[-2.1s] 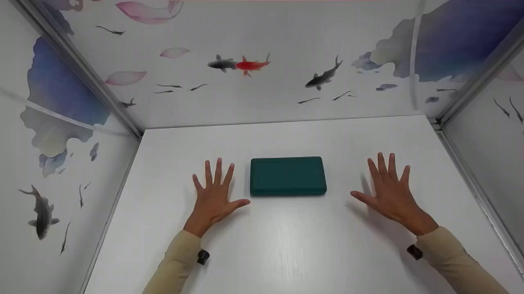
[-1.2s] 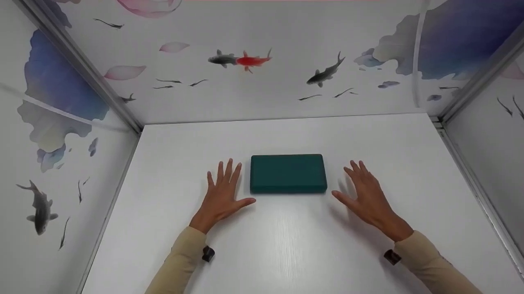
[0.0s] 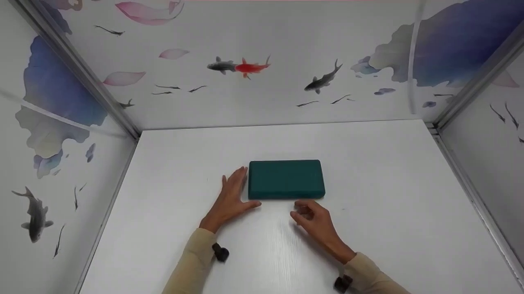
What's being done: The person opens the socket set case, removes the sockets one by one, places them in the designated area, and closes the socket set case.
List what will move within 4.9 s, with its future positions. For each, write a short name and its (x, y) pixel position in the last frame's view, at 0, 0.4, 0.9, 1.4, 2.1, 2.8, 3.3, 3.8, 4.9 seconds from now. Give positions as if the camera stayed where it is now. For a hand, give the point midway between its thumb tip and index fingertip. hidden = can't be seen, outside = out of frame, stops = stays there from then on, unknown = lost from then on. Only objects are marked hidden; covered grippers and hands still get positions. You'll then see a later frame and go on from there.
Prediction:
right hand: (296, 209) (292, 206) (293, 204) (293, 202) (292, 195) (292, 195) (292, 198) (293, 203) (330, 188)

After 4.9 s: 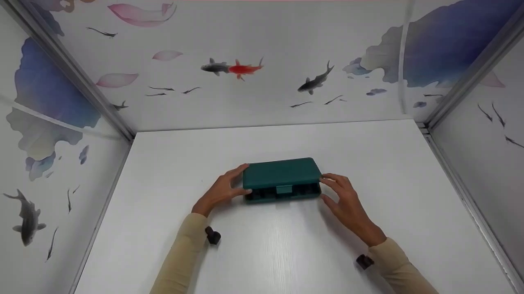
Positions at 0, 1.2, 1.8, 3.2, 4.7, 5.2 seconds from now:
left hand: (254, 177) (257, 192) stops
right hand: (324, 188) (327, 158) (320, 153) (318, 162) (311, 153) (313, 152)

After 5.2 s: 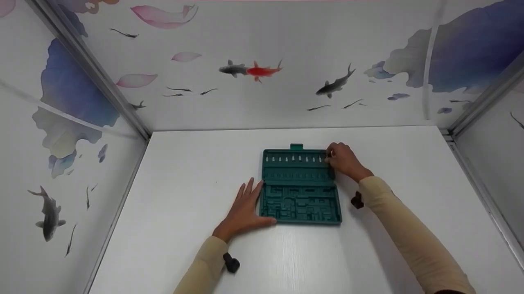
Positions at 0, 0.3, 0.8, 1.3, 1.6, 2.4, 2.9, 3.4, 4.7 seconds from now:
small silver bit socket: (327, 159) (328, 160) (328, 159) (329, 161) (334, 160) (356, 174) (353, 174) (353, 175) hidden
right hand: (329, 157) (329, 160) (331, 159) (332, 159) (337, 158) (357, 176) (356, 177) (355, 174) (323, 160)

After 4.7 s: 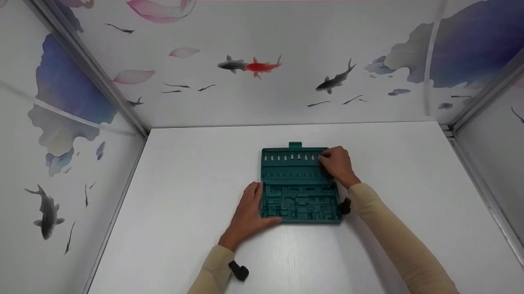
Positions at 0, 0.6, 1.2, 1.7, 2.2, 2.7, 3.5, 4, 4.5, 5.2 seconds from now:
small silver bit socket: (319, 158) (320, 158) (325, 147) (349, 159) (359, 172) stops
right hand: (322, 157) (324, 156) (329, 149) (351, 158) (361, 171) (362, 174) (360, 174) (361, 167) (341, 161) (319, 159)

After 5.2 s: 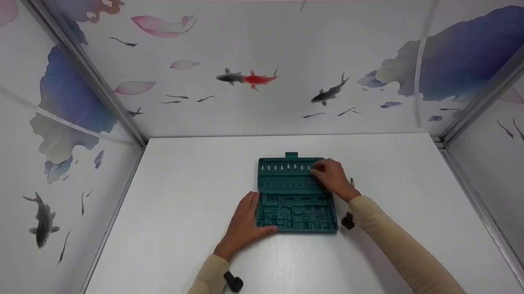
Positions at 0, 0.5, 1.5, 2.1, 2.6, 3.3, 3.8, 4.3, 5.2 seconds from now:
small silver bit socket: (309, 167) (309, 167) (309, 168) (333, 164) (353, 176) (358, 183) stops
right hand: (315, 169) (312, 168) (313, 165) (335, 163) (354, 176) (361, 185) (359, 185) (358, 181) (317, 169)

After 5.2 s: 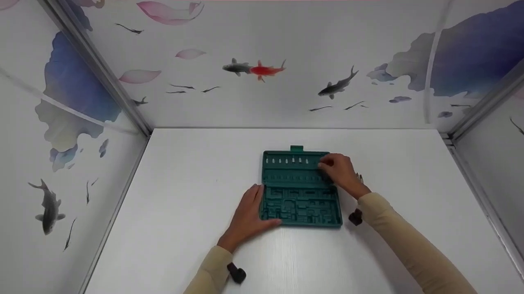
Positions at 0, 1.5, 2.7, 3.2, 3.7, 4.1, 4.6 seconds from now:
small silver bit socket: (307, 161) (307, 161) (334, 158) (360, 171) (374, 180) (370, 180) (366, 180)
right hand: (322, 164) (310, 160) (336, 159) (361, 170) (374, 182) (371, 182) (368, 182)

